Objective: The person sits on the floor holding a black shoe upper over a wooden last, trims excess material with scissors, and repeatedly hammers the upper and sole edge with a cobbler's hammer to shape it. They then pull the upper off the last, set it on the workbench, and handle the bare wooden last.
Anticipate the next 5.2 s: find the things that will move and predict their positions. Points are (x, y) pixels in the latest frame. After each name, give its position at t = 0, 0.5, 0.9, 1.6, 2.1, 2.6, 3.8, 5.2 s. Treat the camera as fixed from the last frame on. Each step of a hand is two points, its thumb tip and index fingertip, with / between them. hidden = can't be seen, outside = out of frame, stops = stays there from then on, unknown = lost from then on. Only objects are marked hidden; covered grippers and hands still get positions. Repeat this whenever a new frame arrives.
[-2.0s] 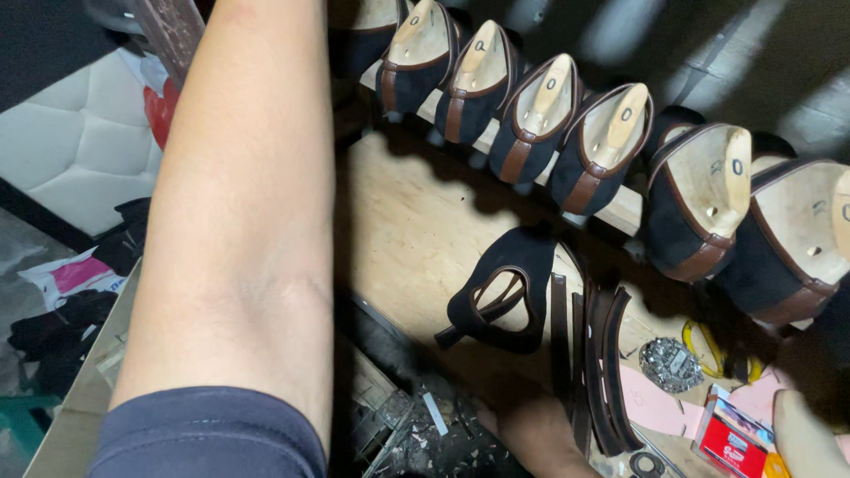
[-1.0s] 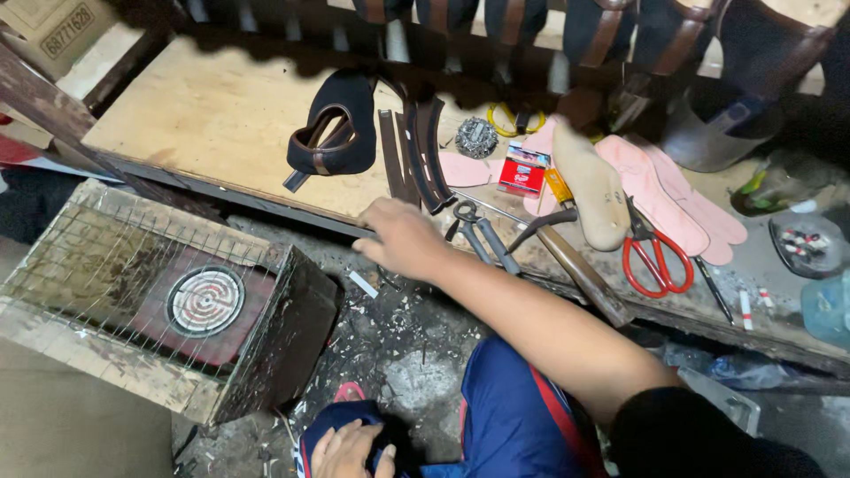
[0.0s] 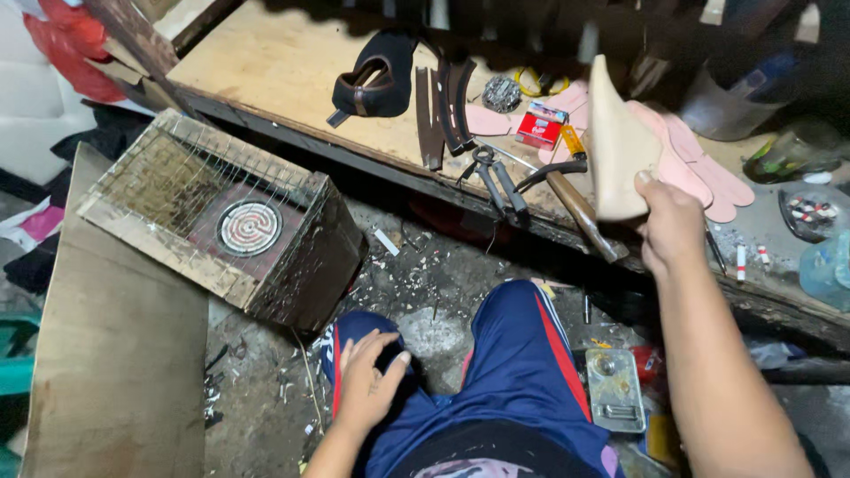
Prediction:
wooden shoe last: (618, 149) (409, 300) (449, 339) (441, 337) (389, 345) (412, 354) (400, 328) (411, 352)
pink insole: (672, 162) (672, 162) (660, 147) (605, 259) (447, 328) (416, 331) (407, 355) (412, 330)
left hand: (407, 358)/(398, 337) (408, 365)/(387, 310) (413, 381)/(406, 324) (404, 375)/(390, 332) (395, 369)/(382, 327) (399, 370)/(386, 323) (344, 389)/(346, 358) (395, 364)/(380, 322)
right hand: (637, 178)/(626, 180) (537, 302)/(534, 288) (674, 182)/(702, 161) (634, 234)/(625, 227) (461, 357)/(444, 308) (430, 358)/(399, 317) (464, 336)/(462, 322) (420, 343)/(407, 317)

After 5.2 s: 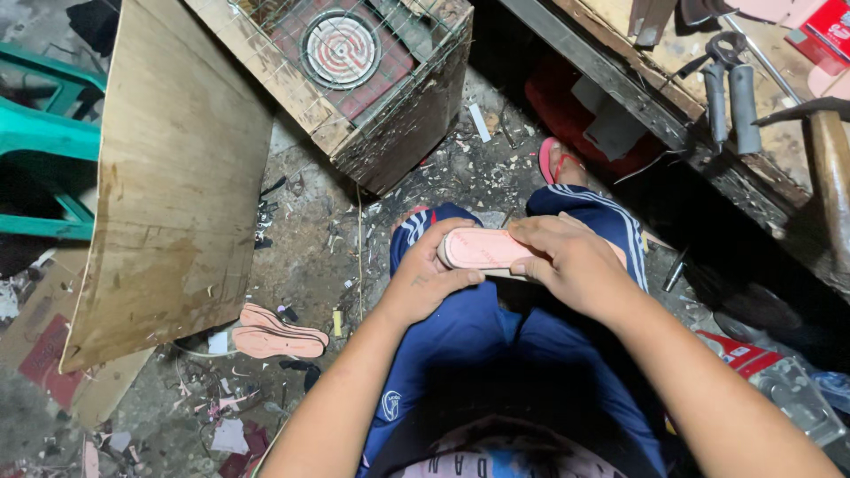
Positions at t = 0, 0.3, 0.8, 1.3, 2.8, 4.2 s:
wooden shoe last: (499, 272) (497, 274) (491, 276) (510, 277) (450, 267) hidden
pink insole: (507, 248) (503, 251) (498, 255) (519, 255) (574, 261) (569, 264)
left hand: (477, 278)/(473, 224) (476, 279)/(471, 226) (468, 282)/(465, 235) (463, 282)/(460, 235) (484, 291)/(482, 242) (484, 286)/(481, 239)
right hand: (516, 268)/(511, 233) (515, 271)/(510, 238) (506, 275)/(503, 234) (766, 83)/(760, 81) (477, 264)/(470, 255) (455, 278)/(457, 265)

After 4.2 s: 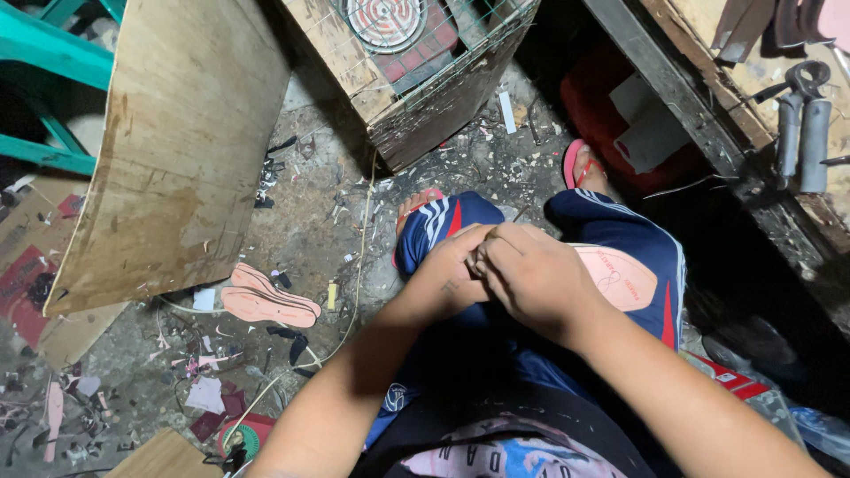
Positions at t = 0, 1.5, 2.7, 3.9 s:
wooden shoe last: hidden hidden (532, 281) (551, 278)
pink insole: (604, 276) (606, 277) (579, 267) (568, 257)
cobbler's hammer with wooden handle: (837, 161) (837, 161) (577, 292) outside
left hand: (507, 284)/(511, 235) (502, 286)/(508, 234) (504, 281)/(512, 232) (517, 279)/(527, 212)
right hand: (485, 273)/(490, 261) (479, 269)/(484, 263) (568, 326)/(581, 289) (806, 302)/outside

